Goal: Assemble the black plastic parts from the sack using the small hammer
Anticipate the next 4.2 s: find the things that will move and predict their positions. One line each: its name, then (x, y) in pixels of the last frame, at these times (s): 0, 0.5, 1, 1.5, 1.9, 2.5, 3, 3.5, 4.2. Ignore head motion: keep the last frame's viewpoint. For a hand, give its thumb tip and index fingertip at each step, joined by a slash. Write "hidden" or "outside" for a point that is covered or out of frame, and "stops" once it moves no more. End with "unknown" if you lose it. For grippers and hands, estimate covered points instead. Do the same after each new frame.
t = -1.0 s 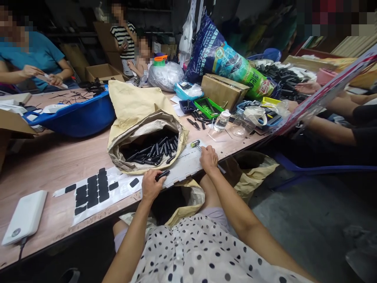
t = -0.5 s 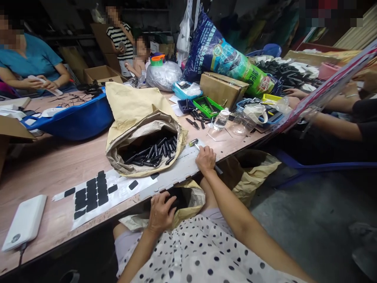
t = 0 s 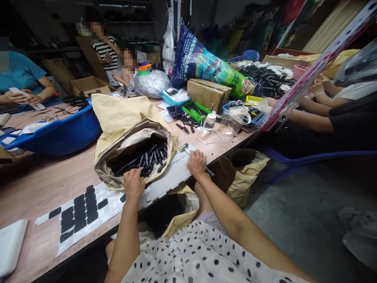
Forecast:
small hammer with yellow-green head: (195, 159) (197, 159) (196, 158) (173, 192) (176, 191) (202, 157) stops
black plastic part: hidden hidden hidden hidden hidden hidden hidden (125, 176) (159, 183)
left hand: (139, 176)/(143, 168) (158, 187)/(159, 177) (157, 186)/(157, 184) (157, 187)/(157, 184) (157, 186)/(157, 184) (158, 186)/(158, 184) (144, 177)/(141, 176) (131, 174)/(126, 174) (158, 187)/(159, 182)
right hand: (191, 157)/(190, 152) (192, 157)/(191, 153) (194, 158)/(191, 152) (169, 192)/(159, 184) (172, 190)/(162, 181) (197, 154)/(194, 149) stops

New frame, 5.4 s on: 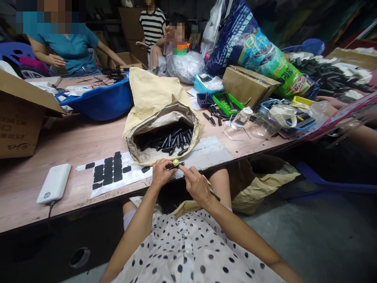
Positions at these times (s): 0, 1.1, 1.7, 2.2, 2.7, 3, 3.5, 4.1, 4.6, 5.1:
small hammer with yellow-green head: (192, 178) (218, 153) (217, 153) (218, 153) (192, 175) (190, 178) (208, 163) (219, 154) stops
black plastic part: (174, 166) (177, 179) hidden hidden hidden hidden hidden hidden hidden hidden
left hand: (174, 168)/(174, 166) (177, 181)/(178, 178) (163, 150)/(164, 147) (172, 167)/(172, 164) (173, 167)/(173, 165) (172, 166)/(174, 164) (173, 168)/(173, 164) (178, 188)/(179, 181) (144, 148)/(145, 141) (166, 155)/(165, 152)
right hand: (187, 172)/(177, 164) (215, 147)/(212, 143) (213, 147)/(212, 142) (215, 147)/(213, 142) (187, 171)/(178, 162) (185, 172)/(176, 165) (203, 157)/(198, 148) (215, 149)/(212, 143) stops

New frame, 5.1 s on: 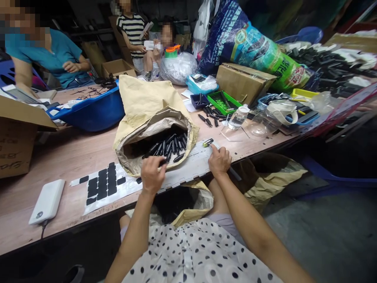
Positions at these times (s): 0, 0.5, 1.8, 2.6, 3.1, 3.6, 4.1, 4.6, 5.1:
small hammer with yellow-green head: (219, 157) (220, 156) (214, 157) (218, 153) (217, 153) (219, 152) (189, 182) (191, 182) (216, 151)
black plastic part: (162, 163) (171, 171) (173, 172) hidden hidden hidden hidden hidden hidden
black plastic part: hidden hidden hidden hidden (151, 150) (172, 173) stops
left hand: (162, 162)/(162, 159) (171, 174)/(170, 171) (171, 175)/(170, 172) (168, 174)/(167, 167) (152, 152)/(152, 150) (171, 175)/(171, 171) stops
right hand: (214, 152)/(211, 145) (215, 151)/(212, 144) (210, 153)/(205, 145) (213, 148)/(211, 142) (212, 148)/(210, 143) (215, 147)/(213, 141) (182, 178)/(174, 170) (184, 178)/(177, 171) (212, 147)/(208, 142)

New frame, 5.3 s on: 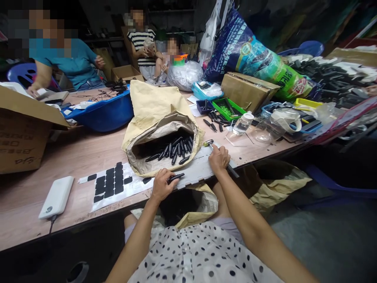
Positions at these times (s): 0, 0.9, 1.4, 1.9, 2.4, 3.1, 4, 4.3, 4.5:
small hammer with yellow-green head: (218, 156) (215, 157) (214, 157) (215, 156) (216, 156) (217, 157) (198, 186) (198, 181) (198, 184)
left hand: (176, 178)/(176, 177) (174, 149)/(172, 151) (172, 152)/(171, 151) (174, 174)/(175, 173) (175, 176)/(178, 171) (173, 177)/(172, 175) (175, 177)/(176, 175) stops
right hand: (214, 151)/(211, 146) (211, 151)/(209, 146) (210, 151)/(208, 147) (211, 151)/(208, 146) (211, 151)/(209, 146) (213, 151)/(210, 146) (192, 180)/(182, 172) (194, 176)/(184, 168) (192, 180)/(182, 172)

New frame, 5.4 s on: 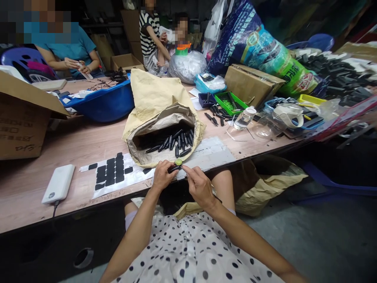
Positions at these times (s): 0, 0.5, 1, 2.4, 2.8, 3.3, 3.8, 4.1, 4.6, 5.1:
small hammer with yellow-green head: (194, 178) (196, 180) (222, 155) (219, 153) (219, 153) (197, 174) (194, 176) (199, 171) (220, 153) (220, 153)
right hand: (189, 173)/(179, 165) (191, 175)/(181, 167) (218, 149)/(214, 143) (215, 147)/(213, 142) (216, 147)/(213, 143) (192, 167)/(184, 160) (189, 171)/(180, 164) (195, 165)/(188, 157) (216, 146)/(213, 143) (214, 147)/(212, 142)

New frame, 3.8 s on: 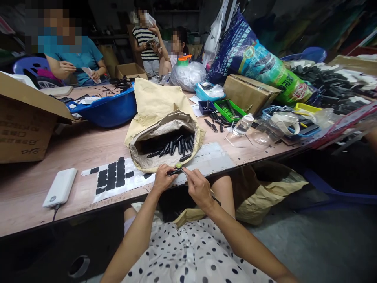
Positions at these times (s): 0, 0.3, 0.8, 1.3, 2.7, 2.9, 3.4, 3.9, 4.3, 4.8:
small hammer with yellow-green head: (194, 182) (199, 177) (220, 159) (220, 159) (194, 181) (191, 184) (203, 175) (218, 156) stops
left hand: (174, 174)/(176, 173) (174, 175)/(175, 173) (177, 176)/(176, 174) (180, 177)/(180, 174) (176, 175)/(176, 172) (176, 175)/(176, 172) (175, 175)/(174, 172) (176, 179)/(176, 176) (180, 175)/(179, 172) (172, 145)/(173, 144)
right hand: (189, 177)/(180, 169) (195, 170)/(188, 163) (216, 152)/(213, 149) (214, 153)/(212, 148) (188, 177)/(180, 170) (187, 178)/(179, 172) (199, 168)/(193, 160) (213, 151)/(211, 146) stops

